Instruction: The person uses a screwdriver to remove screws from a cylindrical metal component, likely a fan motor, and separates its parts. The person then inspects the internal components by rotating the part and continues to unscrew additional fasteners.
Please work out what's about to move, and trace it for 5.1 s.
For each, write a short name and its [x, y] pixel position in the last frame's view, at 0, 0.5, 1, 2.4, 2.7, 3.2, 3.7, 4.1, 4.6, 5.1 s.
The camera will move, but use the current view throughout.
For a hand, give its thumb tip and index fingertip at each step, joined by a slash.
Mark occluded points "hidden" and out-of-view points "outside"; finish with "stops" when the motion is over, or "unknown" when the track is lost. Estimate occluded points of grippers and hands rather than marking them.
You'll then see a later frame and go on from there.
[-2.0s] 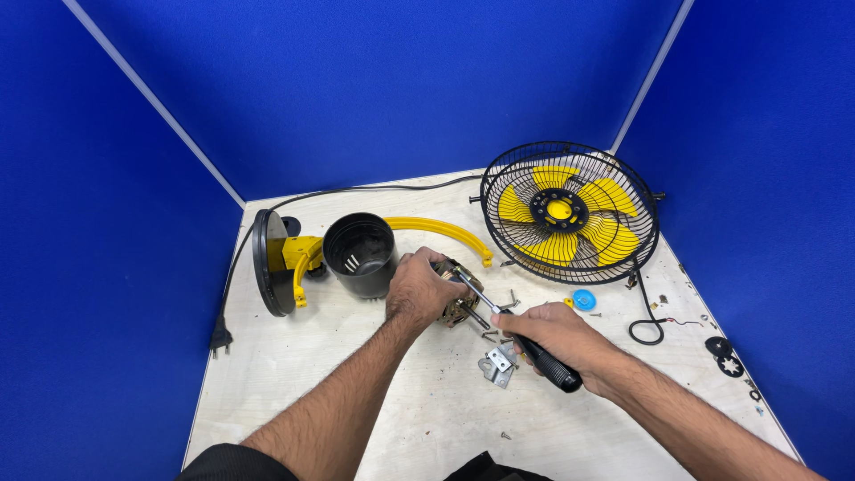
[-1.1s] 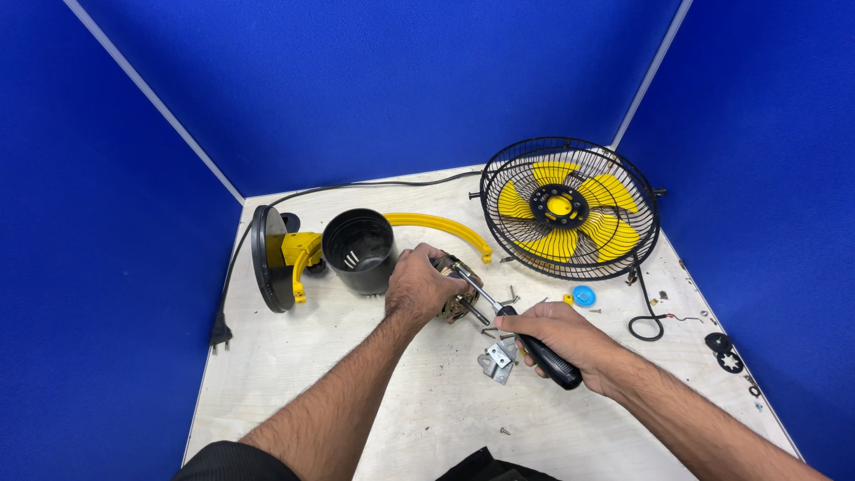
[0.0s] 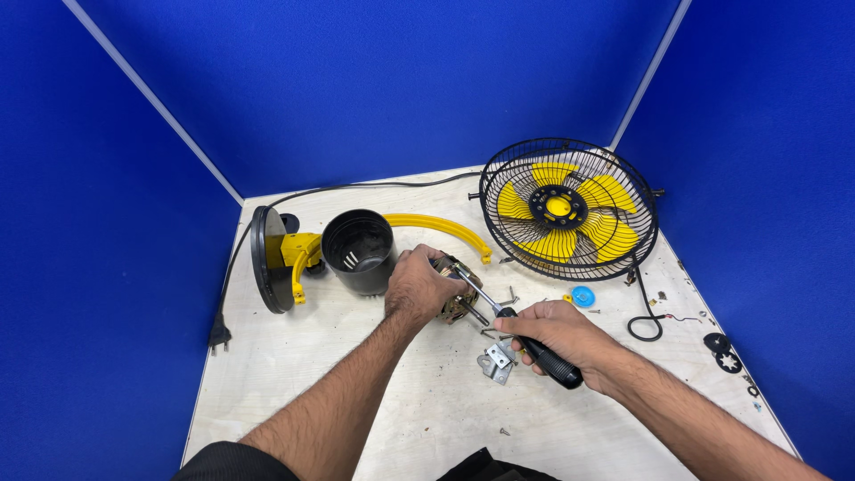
metal fan motor: [453, 290] [454, 292] [454, 291] [446, 291] [447, 291] [455, 284] [475, 283] [444, 259] [444, 259] [460, 278]
black-handled screwdriver: [528, 341] [529, 333] [528, 339] [542, 345] [541, 347] [556, 345] [565, 345] [593, 334] [565, 293] [561, 303]
small metal screw: hidden hidden hidden [471, 270] [473, 274] [479, 269] [481, 270] [514, 290] stops
left hand: [473, 291]/[436, 263] [472, 292]/[435, 264] [470, 291]/[435, 264] [458, 285]/[427, 270] [436, 272]/[424, 269] [441, 267]/[438, 269] [491, 282]/[490, 267] [513, 276]/[506, 271] [503, 294]/[498, 266] [472, 290]/[432, 251]
right hand: [497, 323]/[511, 340] [503, 309]/[518, 341] [500, 316]/[512, 333] [524, 325]/[530, 347] [518, 322]/[526, 346] [527, 320]/[532, 342] [543, 323]/[543, 347] [549, 319]/[568, 337] [526, 300]/[525, 304] [531, 308]/[533, 308]

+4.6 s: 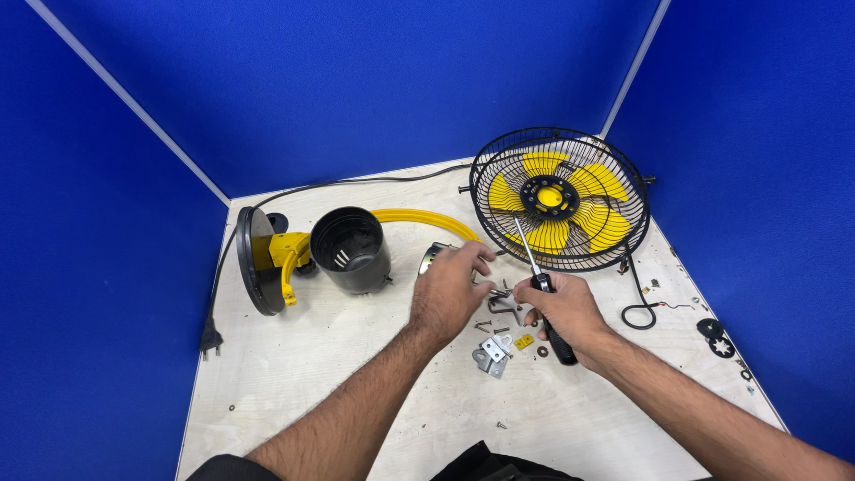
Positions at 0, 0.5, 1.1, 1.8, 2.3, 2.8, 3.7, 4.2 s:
metal fan motor: [433, 262] [450, 274] [453, 280] [445, 282] stops
black-handled screwdriver: [546, 293] [545, 299] [522, 305] [532, 317] [549, 344] stops
left hand: [494, 289]/[488, 261] [463, 286]/[422, 248] [466, 313]/[447, 258] [460, 303]/[437, 283] [438, 269]/[430, 275] [433, 267]/[428, 262] [442, 276]/[427, 288] [443, 277]/[428, 289]
right hand: [518, 294]/[517, 298] [522, 302]/[525, 301] [494, 310]/[500, 303] [530, 329]/[535, 307] [443, 323]/[476, 271] [440, 319]/[471, 279] [440, 322]/[466, 273] [440, 328]/[472, 268]

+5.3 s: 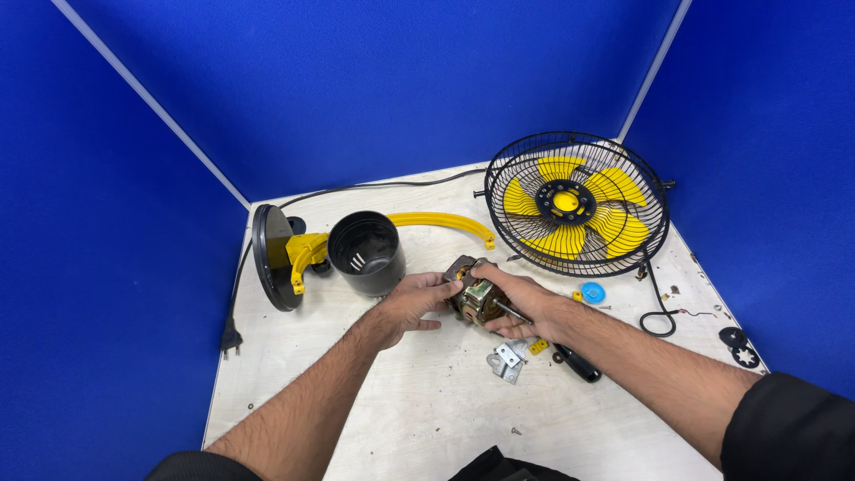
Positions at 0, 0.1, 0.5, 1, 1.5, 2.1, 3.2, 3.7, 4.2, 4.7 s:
metal fan motor: [474, 293] [476, 295] [477, 296] [475, 287] [465, 280] [468, 283] [468, 289] [472, 296] [465, 291] [447, 281]
black-handled screwdriver: [564, 353] [564, 353] [564, 353] [564, 353] [564, 353] [546, 324] [560, 317] [549, 322] stops
left hand: [459, 283]/[458, 290] [458, 285]/[458, 298] [456, 283]/[458, 295] [482, 312]/[450, 278] [469, 310]/[438, 279] [476, 303]/[442, 295] [474, 313]/[450, 256] [474, 333]/[475, 270] [475, 308]/[458, 264] [450, 273]/[427, 253]
right hand: [477, 271]/[482, 306] [474, 271]/[484, 310] [476, 273]/[485, 311] [484, 258]/[480, 305] [502, 260]/[503, 285] [545, 343]/[556, 327] [553, 321]/[560, 338] [544, 328]/[552, 351] stops

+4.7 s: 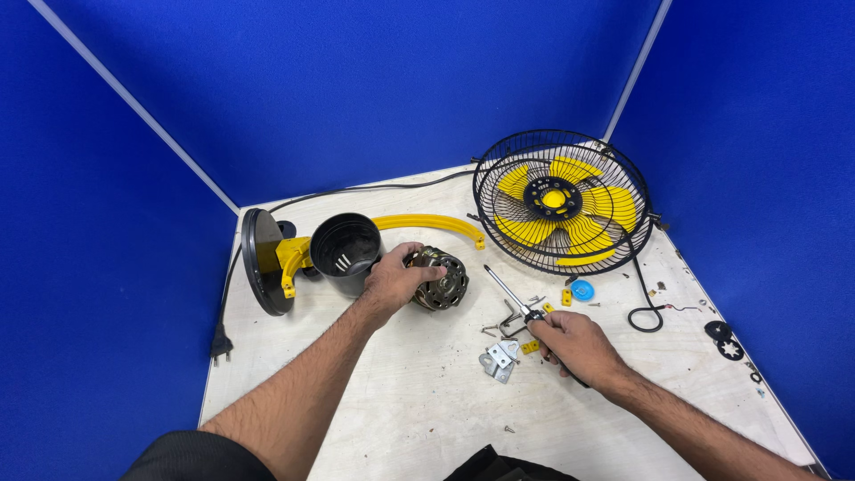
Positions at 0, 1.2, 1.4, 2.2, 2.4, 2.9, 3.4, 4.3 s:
metal fan motor: [438, 279] [455, 247] [458, 256] [461, 276] [463, 280] [461, 287] [472, 279] [475, 287]
black-handled screwdriver: [536, 319] [539, 347] stops
left hand: [441, 272]/[418, 252] [430, 234]/[435, 252] [437, 247]/[443, 259] [455, 278]/[456, 274] [457, 276]/[457, 280] [460, 278]/[458, 284] [430, 258]/[449, 277] [447, 268]/[464, 281]
right hand: [531, 326]/[537, 345] [470, 237]/[459, 256] [473, 251]/[463, 268] [479, 277]/[474, 286] [476, 280]/[474, 289] [474, 288]/[470, 297] [490, 273]/[479, 287] [489, 280]/[480, 296]

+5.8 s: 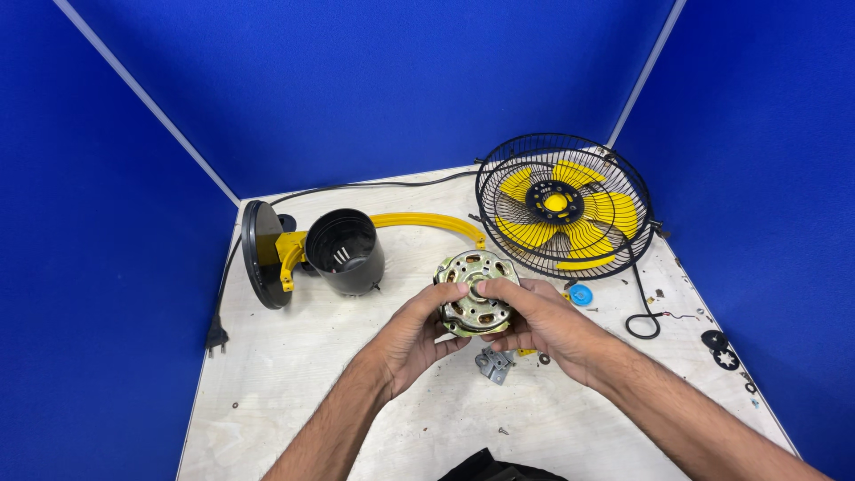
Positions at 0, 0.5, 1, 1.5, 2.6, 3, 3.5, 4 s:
metal fan motor: [476, 293] [479, 302] [477, 301] [476, 301] [470, 313] [481, 316] [481, 312] [479, 308]
left hand: [457, 287]/[468, 293] [471, 298]/[469, 291] [470, 296]/[464, 293] [470, 297]/[466, 292] [463, 309]/[456, 300] [486, 346]/[464, 290] [466, 297]/[466, 307] [479, 302]/[471, 297]
right hand: [484, 281]/[475, 311] [488, 299]/[480, 308] [488, 299]/[478, 308] [485, 299]/[483, 310] [486, 276]/[472, 300] [496, 284]/[479, 311] [495, 320]/[487, 274] [512, 323]/[491, 266]

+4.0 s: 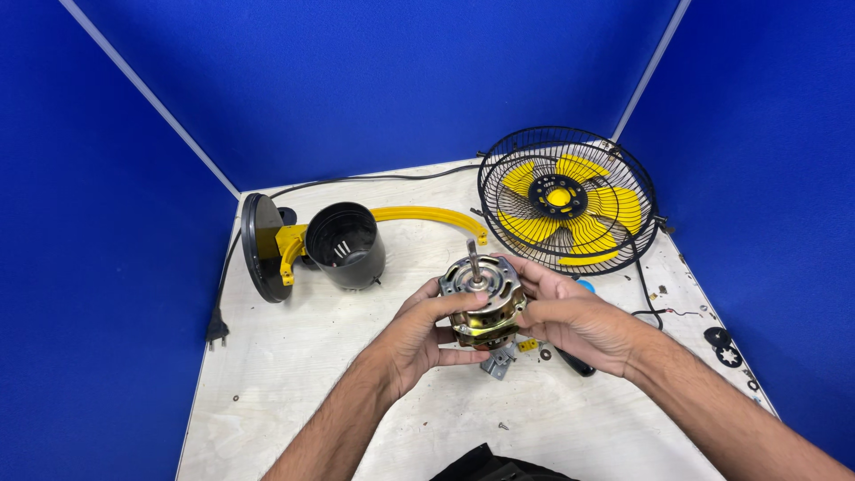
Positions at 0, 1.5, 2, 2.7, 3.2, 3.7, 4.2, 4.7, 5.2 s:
metal fan motor: [482, 301] [474, 272] [477, 269] [493, 264] [485, 279] [502, 282] [488, 282] [480, 275] [485, 282]
left hand: [483, 295]/[474, 290] [482, 291]/[448, 257] [494, 313]/[462, 249] [505, 316]/[472, 245] [493, 321]/[466, 256] [507, 303]/[475, 269] [495, 324]/[477, 267] [491, 314]/[462, 256] [493, 312]/[461, 254]
right hand: [516, 317]/[496, 259] [513, 250]/[492, 264] [491, 282]/[482, 281] [543, 250]/[487, 291] [512, 266]/[491, 286] [542, 269]/[504, 281] [523, 296]/[494, 271] [514, 265]/[493, 274] [514, 283]/[496, 281]

